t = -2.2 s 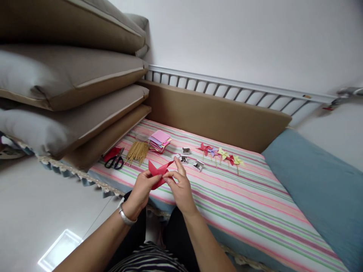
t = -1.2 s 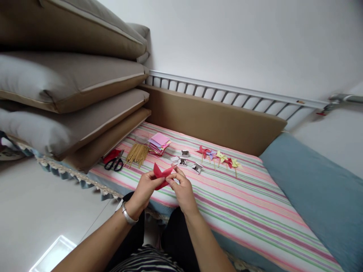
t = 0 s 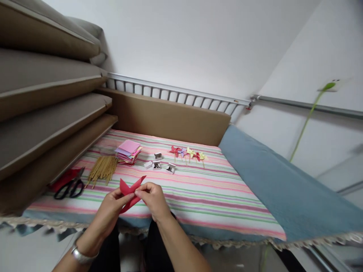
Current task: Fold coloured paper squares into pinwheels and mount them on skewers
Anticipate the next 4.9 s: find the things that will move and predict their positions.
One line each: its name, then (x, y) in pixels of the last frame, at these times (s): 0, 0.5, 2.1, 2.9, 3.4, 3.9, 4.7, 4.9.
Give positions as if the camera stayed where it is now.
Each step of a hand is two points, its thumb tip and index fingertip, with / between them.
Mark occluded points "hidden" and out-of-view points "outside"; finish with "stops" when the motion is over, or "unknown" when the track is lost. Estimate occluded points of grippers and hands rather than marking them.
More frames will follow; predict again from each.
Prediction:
red paper pinwheel: (131, 193) (131, 194) (91, 212) (125, 209) (132, 226) (119, 218) (128, 209) (124, 210)
wooden skewer: hidden hidden hidden (142, 198) (154, 189) (148, 190) (138, 191) (130, 197)
left hand: (136, 193)/(136, 190) (136, 194)/(137, 191) (94, 210)/(93, 214) (128, 210)/(127, 209) (132, 226)/(131, 226) (122, 217)/(120, 216) (129, 209)/(129, 210) (123, 209)/(124, 209)
right hand: (136, 191)/(137, 191) (135, 192)/(137, 193) (114, 176)/(110, 177) (137, 184)/(134, 181) (156, 178)/(157, 176) unknown

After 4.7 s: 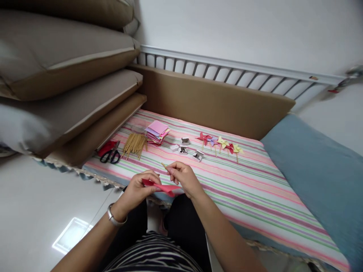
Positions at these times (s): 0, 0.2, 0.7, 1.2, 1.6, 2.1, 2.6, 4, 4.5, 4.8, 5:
red paper pinwheel: (161, 187) (157, 189) (153, 190) (151, 187) (150, 187) (150, 186) (149, 184) (177, 158) (173, 142) (168, 140) (170, 140)
wooden skewer: (169, 172) (162, 177) (152, 182) (151, 181) (150, 182) (150, 181) hidden hidden hidden (175, 147) (177, 147)
left hand: (162, 187)/(161, 188) (157, 186)/(158, 186) (151, 186)/(152, 185) (149, 184)/(150, 183) (149, 184)/(150, 184) (149, 184)/(151, 183) (151, 182)/(148, 183) (176, 158)/(171, 159) (173, 145)/(170, 144) (170, 143)/(166, 140) (171, 143)/(168, 140)
right hand: (167, 168)/(167, 170) (164, 175)/(163, 176) (156, 181)/(156, 182) (156, 182)/(155, 180) (156, 182)/(155, 181) (157, 185)/(154, 181) (157, 180)/(154, 180) (178, 161)/(176, 159) (177, 149)/(174, 148) (177, 155)/(177, 156) (177, 155)/(176, 156)

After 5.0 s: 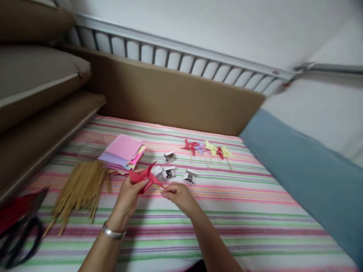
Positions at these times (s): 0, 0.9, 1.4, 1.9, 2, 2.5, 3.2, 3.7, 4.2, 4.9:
red paper pinwheel: (146, 177) (216, 146) (209, 147) (201, 148) stops
wooden skewer: (161, 186) (217, 159) (211, 158) (203, 156) (204, 159) stops
pink paper square: (125, 147) (125, 147) (125, 147) (125, 147) (125, 147) (123, 147) (125, 148) (144, 178) (145, 173) (143, 174)
left hand: (149, 179)/(144, 170) (149, 176)/(147, 170) (151, 176)/(149, 171) (142, 176)/(143, 174) (127, 175)/(132, 176) (91, 176)/(96, 176) (100, 174)/(109, 173) (141, 179)/(145, 172) (145, 175)/(151, 169) (142, 174)/(142, 168)
right hand: (162, 193)/(162, 195) (216, 160)/(217, 160) unknown

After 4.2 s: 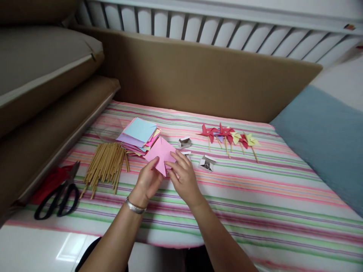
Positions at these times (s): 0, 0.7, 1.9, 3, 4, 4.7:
pink paper square: (161, 155) (158, 155) (167, 158) (164, 163) (155, 157) (178, 150)
left hand: (160, 157)/(166, 151) (157, 155)/(158, 150) (171, 163)/(170, 157) (166, 162)/(165, 161) (156, 158)/(155, 157) (154, 154)/(153, 150)
right hand: (171, 168)/(164, 164) (165, 172)/(160, 172) (172, 161)/(173, 159) (174, 163)/(176, 149) (174, 169)/(169, 170) (187, 159)/(191, 147)

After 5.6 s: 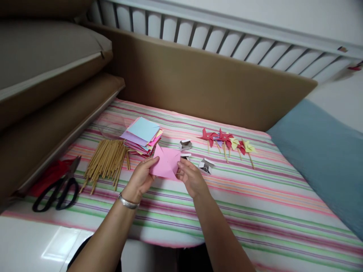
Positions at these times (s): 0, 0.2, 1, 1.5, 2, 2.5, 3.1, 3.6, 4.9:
pink paper square: (167, 162) (170, 164) (160, 160) (165, 161) (167, 164) (173, 173) (174, 164) (157, 158) (169, 164)
left hand: (160, 158)/(162, 156) (169, 163)/(170, 160) (159, 161)/(161, 158) (168, 166)/(169, 162) (172, 169)/(173, 165) (173, 176)/(174, 175) (175, 166)/(175, 163) (158, 158)/(155, 156) (171, 168)/(171, 168)
right hand: (179, 162)/(177, 158) (176, 163)/(178, 158) (173, 173)/(166, 170) (171, 169)/(169, 170) (172, 167)/(173, 165) (173, 175)/(175, 152) (175, 164)/(181, 153) (170, 175)/(169, 162) (172, 169)/(171, 169)

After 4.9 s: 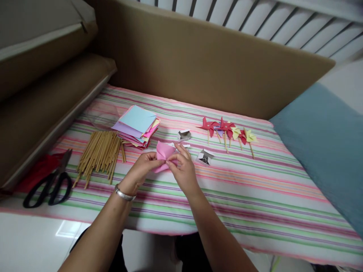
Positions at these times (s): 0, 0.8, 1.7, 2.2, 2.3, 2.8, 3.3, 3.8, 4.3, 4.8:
pink paper square: (165, 156) (172, 169) (162, 156) (158, 154) (158, 154) (162, 159) (165, 161) (165, 161) (173, 169) (176, 165)
left hand: (167, 162)/(167, 161) (170, 171)/(169, 171) (163, 155)/(159, 156) (158, 153)/(155, 152) (159, 153)/(156, 152) (165, 158)/(164, 157) (170, 160)/(169, 160) (171, 163)/(170, 160) (172, 175)/(172, 176) (172, 166)/(170, 154)
right hand: (168, 161)/(167, 162) (172, 171)/(173, 146) (179, 158)/(185, 143) (176, 164)/(169, 158) (175, 165)/(168, 161) (169, 167)/(167, 168) (171, 161)/(170, 163) (172, 161)/(171, 162) (176, 172)/(172, 148) (178, 165)/(180, 145)

